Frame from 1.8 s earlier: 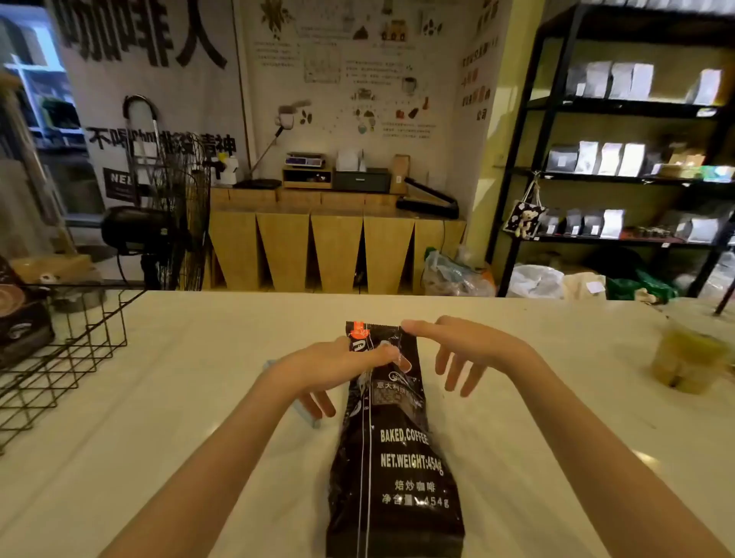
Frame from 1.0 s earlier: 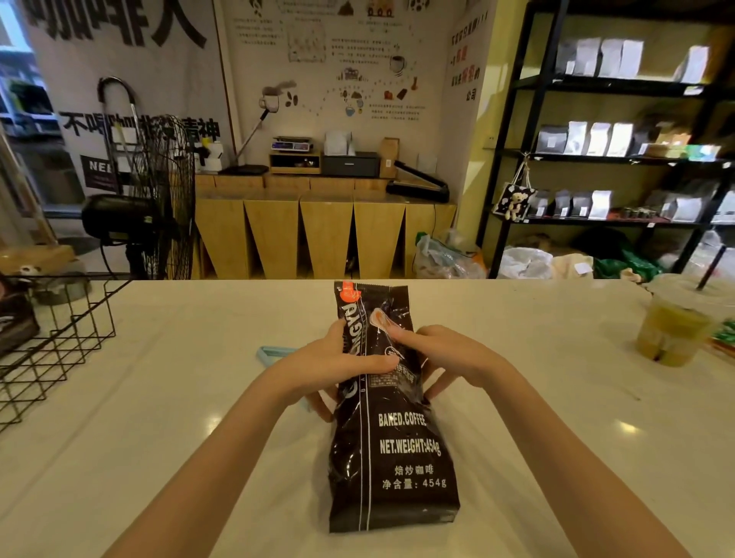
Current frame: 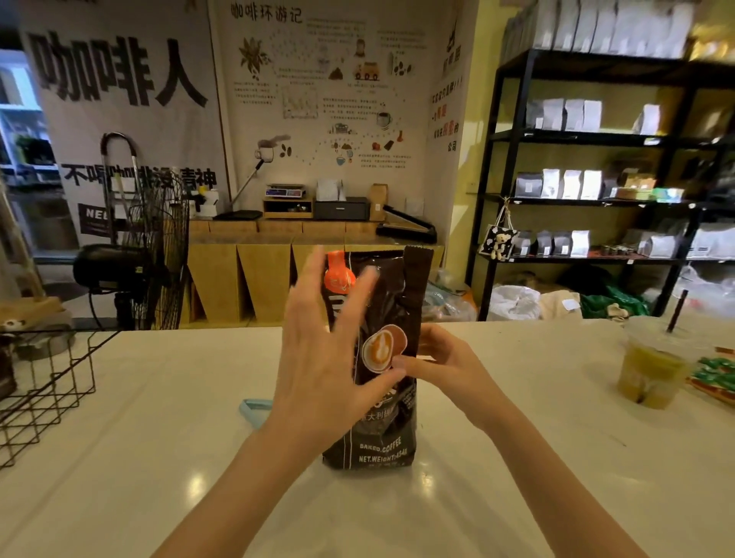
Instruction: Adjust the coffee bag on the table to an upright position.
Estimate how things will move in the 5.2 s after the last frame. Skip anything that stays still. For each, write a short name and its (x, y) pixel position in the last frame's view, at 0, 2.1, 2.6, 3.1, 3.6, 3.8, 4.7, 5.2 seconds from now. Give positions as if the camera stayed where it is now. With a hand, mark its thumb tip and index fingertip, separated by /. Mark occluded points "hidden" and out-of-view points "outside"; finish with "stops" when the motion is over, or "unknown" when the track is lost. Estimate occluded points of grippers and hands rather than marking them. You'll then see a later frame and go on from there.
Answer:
dark brown coffee bag: (377, 362) (352, 371) (342, 377) (347, 377) (360, 377) (357, 371) (358, 373) (360, 365)
right hand: (392, 361)/(394, 331) (366, 442)/(393, 371) (385, 380)/(371, 370) (382, 375)/(373, 371) (390, 362)/(385, 351) (402, 374)/(393, 368) (383, 384)/(374, 366) (395, 375)/(385, 357)

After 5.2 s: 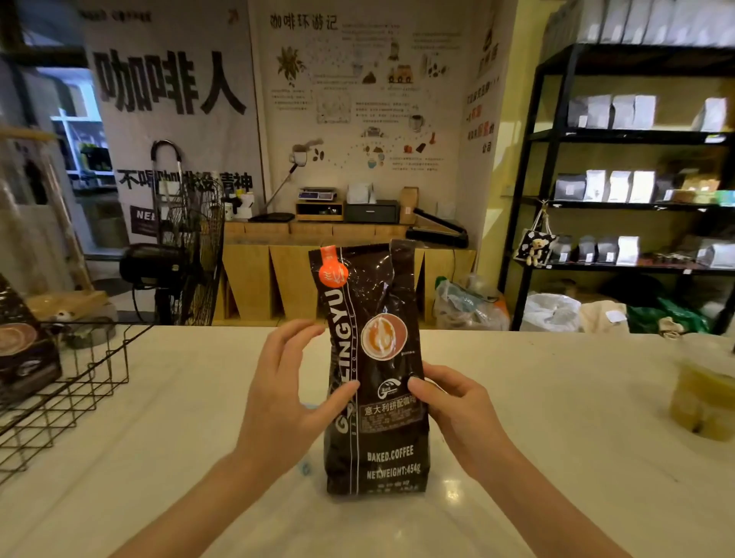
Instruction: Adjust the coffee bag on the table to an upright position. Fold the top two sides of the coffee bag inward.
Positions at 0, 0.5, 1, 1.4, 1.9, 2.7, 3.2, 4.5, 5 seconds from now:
dark brown coffee bag: (374, 374) (389, 371) (430, 376) (435, 375) (414, 370) (404, 377) (393, 377) (396, 392) (399, 391)
left hand: (365, 381)/(336, 326) (378, 449)/(347, 387) (410, 428)/(357, 341) (419, 433)/(389, 358) (373, 375)/(376, 346) (366, 367)/(376, 356) (388, 430)/(365, 377) (373, 367)/(372, 370) (355, 366)/(364, 370)
right hand: (412, 385)/(402, 366) (390, 308)/(425, 258) (409, 287)/(404, 280) (419, 281)/(420, 283) (384, 278)/(389, 280) (354, 287)/(365, 280) (332, 295)/(342, 285) (304, 306)/(349, 296) (325, 321)/(341, 313)

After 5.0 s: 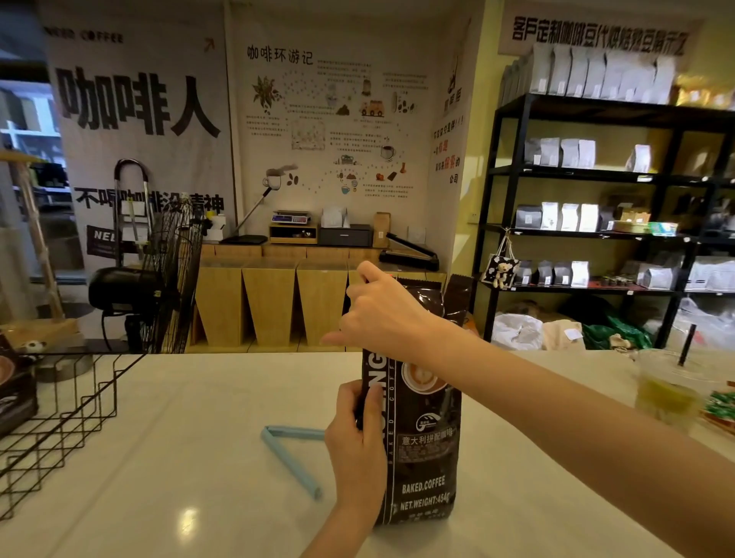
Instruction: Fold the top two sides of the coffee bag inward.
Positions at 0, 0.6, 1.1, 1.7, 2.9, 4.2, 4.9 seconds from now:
dark brown coffee bag: (416, 408) (417, 406) (406, 397) (406, 394) (402, 401) (390, 396) (394, 391)
left hand: (378, 387)/(383, 391) (380, 358)/(388, 358) (372, 352)/(370, 340) (410, 358)/(390, 334) (483, 315)/(456, 309) (427, 274)/(414, 237) (369, 325)/(377, 326)
right hand: (341, 346)/(357, 338) (341, 348)/(367, 343) (380, 275)/(392, 223) (413, 369)/(414, 350) (445, 381)/(437, 371) (428, 388)/(410, 378) (401, 335)/(409, 318)

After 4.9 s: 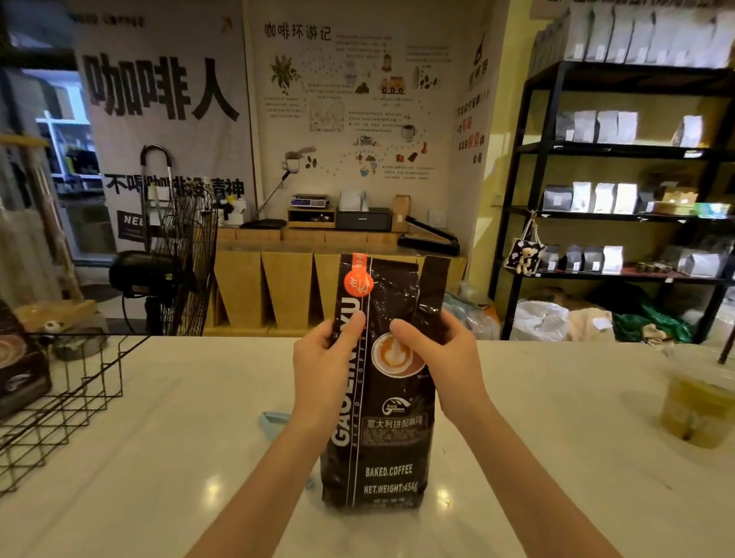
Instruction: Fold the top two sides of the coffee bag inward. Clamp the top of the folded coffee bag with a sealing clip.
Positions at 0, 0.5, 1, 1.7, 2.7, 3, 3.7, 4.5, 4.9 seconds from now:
dark brown coffee bag: (385, 385) (386, 390) (386, 394) (384, 409) (386, 411) (385, 410) (387, 410) (386, 412) (387, 417)
light blue sealing clip: (273, 426) (273, 426) (273, 426) (273, 426) (273, 426) (273, 426) (299, 373) (358, 337) (393, 342)
left hand: (360, 314)/(369, 314) (351, 296)/(359, 322) (350, 300)/(357, 278) (360, 324)/(366, 332) (350, 315)/(370, 314) (285, 409)/(298, 400) (285, 376)/(287, 378) (323, 344)/(327, 330) (367, 343)/(361, 301)
right hand: (393, 325)/(404, 306) (399, 319)/(400, 321) (410, 301)/(410, 293) (407, 317)/(406, 316) (414, 326)/(401, 329) (412, 325)/(400, 330) (415, 325)/(404, 332) (416, 328)/(405, 332) (421, 330)/(403, 317)

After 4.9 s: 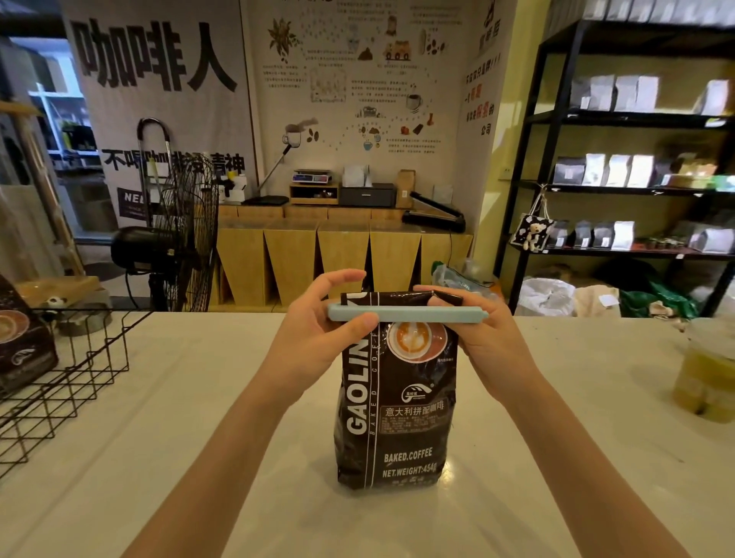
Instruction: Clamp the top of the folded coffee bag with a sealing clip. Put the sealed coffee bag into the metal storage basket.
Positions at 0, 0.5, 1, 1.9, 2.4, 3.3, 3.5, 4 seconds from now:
dark brown coffee bag: (397, 391) (396, 393) (398, 391) (401, 398) (405, 402) (370, 359) (293, 317) outside
light blue sealing clip: (407, 313) (411, 308) (423, 307) (489, 310) (478, 314) (407, 288) (193, 228) hidden
left hand: (377, 315)/(370, 271) (374, 314)/(370, 268) (376, 311)/(375, 263) (465, 309)/(465, 292) (461, 317)/(455, 252) (348, 382)/(320, 318) (271, 344)/(241, 277) outside
right hand: (434, 302)/(414, 289) (451, 305)/(442, 270) (458, 304)/(455, 295) (468, 314)/(446, 300) (466, 314)/(452, 300) (396, 356)/(389, 338) (328, 312)/(326, 299) outside

